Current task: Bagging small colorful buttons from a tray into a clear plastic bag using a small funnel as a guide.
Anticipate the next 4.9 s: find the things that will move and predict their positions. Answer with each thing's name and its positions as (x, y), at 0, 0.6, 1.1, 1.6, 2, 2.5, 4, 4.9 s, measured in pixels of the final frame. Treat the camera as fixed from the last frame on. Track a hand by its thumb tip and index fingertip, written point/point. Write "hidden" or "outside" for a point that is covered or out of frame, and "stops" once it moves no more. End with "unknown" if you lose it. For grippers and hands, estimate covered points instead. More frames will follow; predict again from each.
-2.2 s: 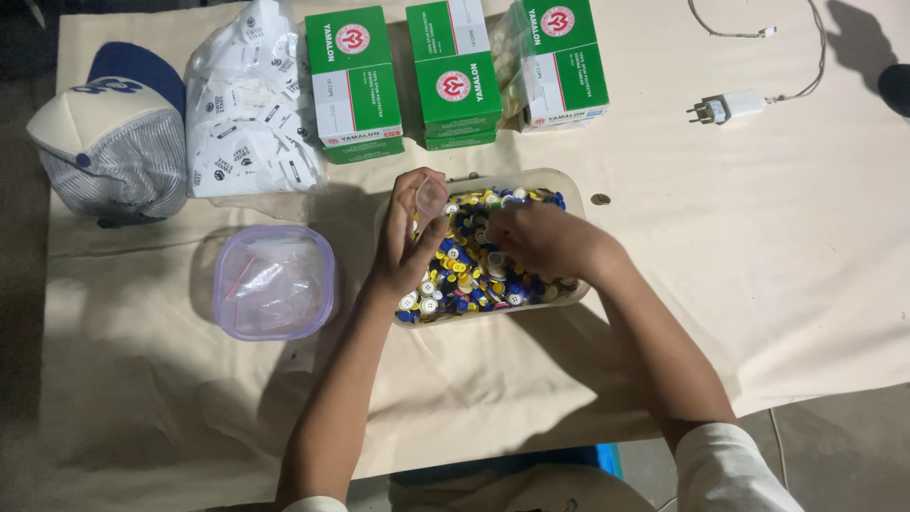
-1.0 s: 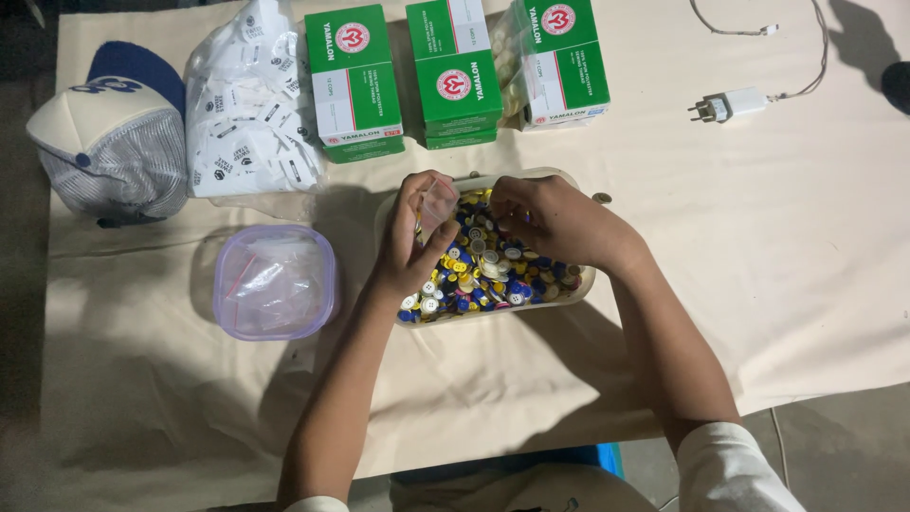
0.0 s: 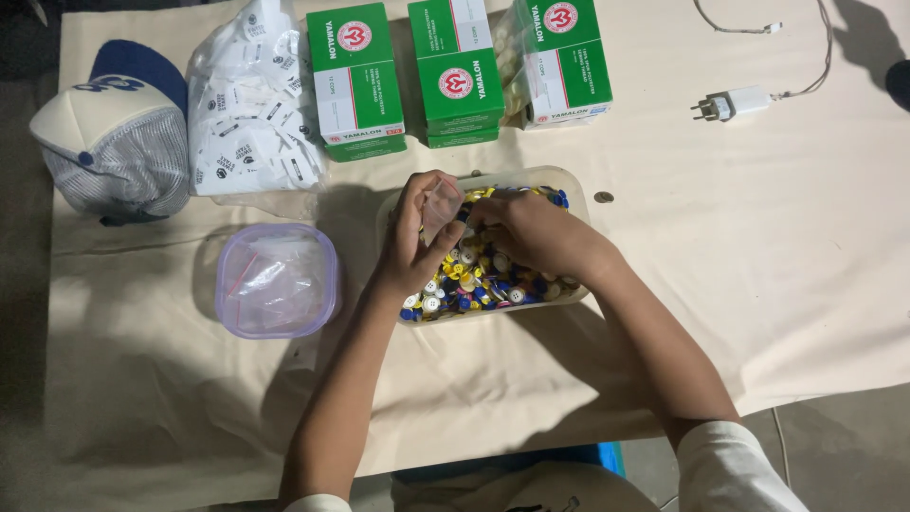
small clear zip bag: (439, 205) (439, 205) (438, 205) (439, 204) (439, 206) (453, 216) stops
left hand: (460, 222)/(450, 176) (461, 225)/(450, 180) (459, 221)/(449, 179) (461, 221)/(449, 178) (461, 222)/(451, 178) (477, 233)/(462, 193) stops
right hand: (494, 236)/(473, 214) (489, 241)/(476, 225) (501, 207)/(492, 207) (513, 219)/(499, 202) (490, 231)/(466, 208) (503, 200)/(497, 180) (502, 232)/(494, 226) (515, 235)/(510, 233)

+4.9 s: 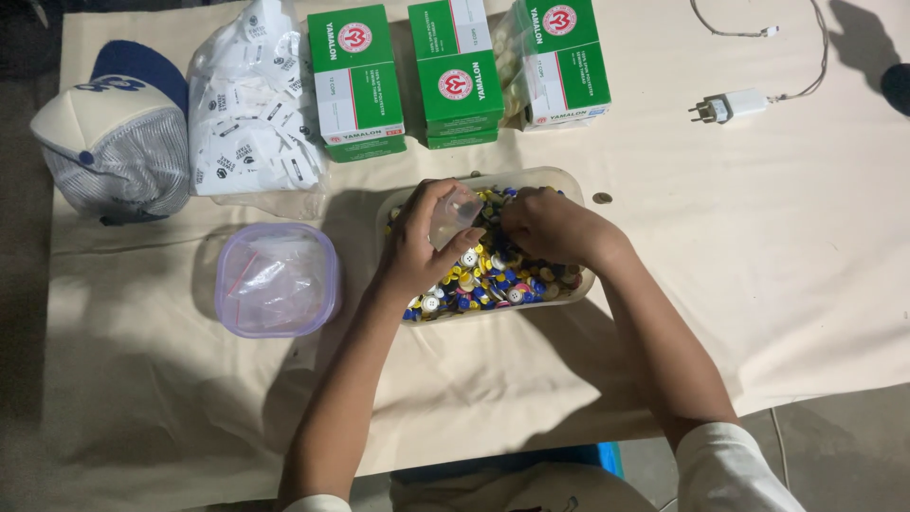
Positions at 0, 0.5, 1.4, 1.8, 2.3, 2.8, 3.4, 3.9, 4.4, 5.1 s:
left hand: (481, 229)/(466, 188) (482, 230)/(465, 189) (481, 231)/(467, 190) (483, 232)/(468, 189) (481, 231)/(466, 190) (482, 232)/(469, 191) (481, 233)/(467, 198) (486, 234)/(467, 205) (482, 237)/(465, 209) (518, 214)/(478, 222)
right hand: (515, 234)/(510, 233) (507, 216)/(492, 214) (506, 225)/(489, 216) (510, 215)/(499, 212) (511, 233)/(495, 226) (512, 227)/(496, 227) (493, 224)/(489, 215) (500, 223)/(497, 216) (500, 226)/(483, 202) (482, 262)/(480, 222)

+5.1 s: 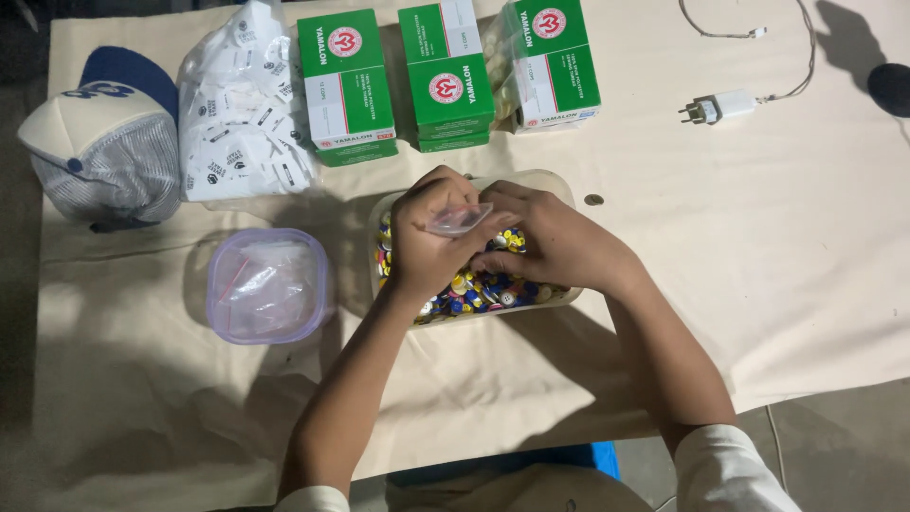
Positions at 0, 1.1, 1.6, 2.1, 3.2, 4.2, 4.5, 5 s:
small clear zip bag: (458, 220) (507, 177) (493, 203) (496, 223) (436, 177) (423, 174) (409, 163) (415, 166)
red button: hidden (521, 210) hidden hidden (470, 198) (462, 195) (451, 184) (453, 188)
left hand: (511, 216)/(472, 224) (508, 226)/(488, 208) (480, 228)/(480, 205) (501, 247)/(490, 230) (451, 202)/(454, 177) (441, 205)/(448, 189) (430, 198)/(432, 178) (431, 200)/(429, 171)
right hand: (476, 264)/(474, 224) (517, 217)/(521, 211) (502, 224)/(512, 221) (512, 239)/(515, 232) (475, 242)/(442, 226) (510, 223)/(489, 217) (470, 260)/(450, 231) (457, 271)/(443, 247)

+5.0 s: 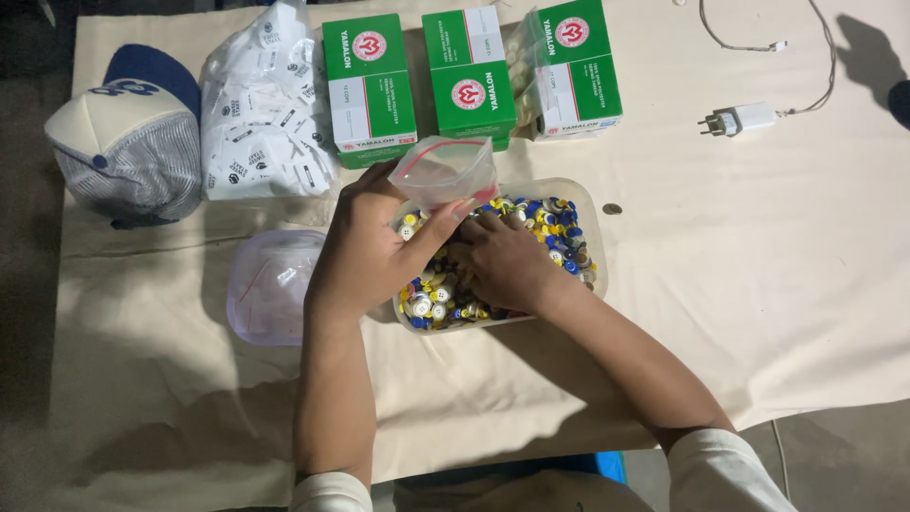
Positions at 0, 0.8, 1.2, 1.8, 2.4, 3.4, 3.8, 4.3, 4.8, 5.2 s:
small clear zip bag: (446, 171) (426, 167) (432, 171) (441, 172) (434, 182) (441, 153) (471, 177) (512, 214) (496, 189) (518, 176)
white button: hidden hidden hidden hidden hidden (531, 212) (525, 210) (550, 196) (508, 182) (473, 170)
left hand: (461, 205)/(459, 176) (441, 202)/(443, 185) (450, 204)/(446, 183) (453, 202)/(453, 152) (450, 191)/(441, 172) (428, 187)/(458, 127) (461, 194)/(485, 153) (519, 229)/(525, 203) (472, 195)/(513, 138) (521, 232)/(512, 204)
right hand: (470, 276)/(456, 251) (519, 248)/(493, 227) (494, 235)/(478, 236) (445, 299)/(431, 296) (486, 249)/(477, 241) (534, 216)/(537, 215) (528, 218)/(521, 203) (554, 197)/(570, 191) (528, 227)/(543, 169) (518, 220)/(516, 207)

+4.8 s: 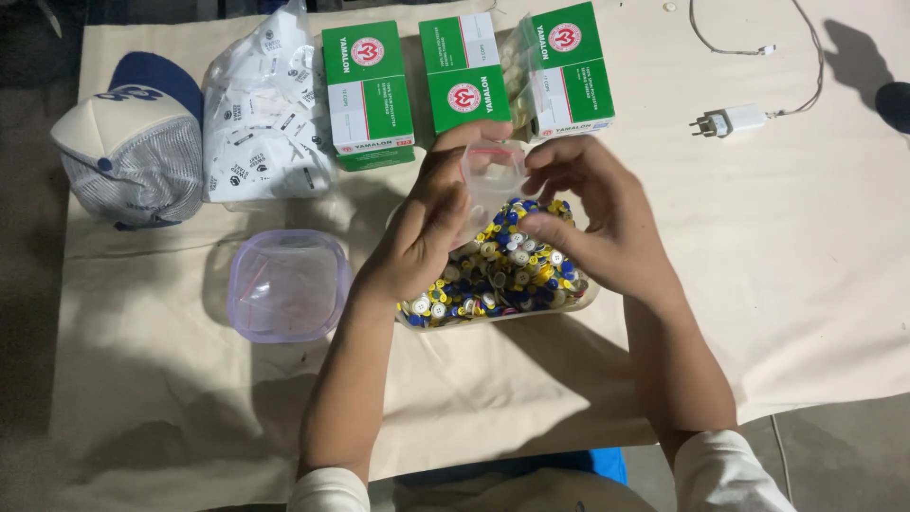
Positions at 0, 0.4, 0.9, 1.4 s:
small clear zip bag: (486, 182) (510, 171) (381, 109) (378, 111)
white button: (499, 176) (465, 166) (424, 152) (422, 154)
left hand: (463, 187)/(504, 134) (512, 225)/(504, 199) (408, 161)/(404, 157) (406, 161)/(398, 159)
right hand: (520, 220)/(534, 165) (510, 215)/(509, 203) (416, 322)/(401, 292) (465, 258)/(453, 244)

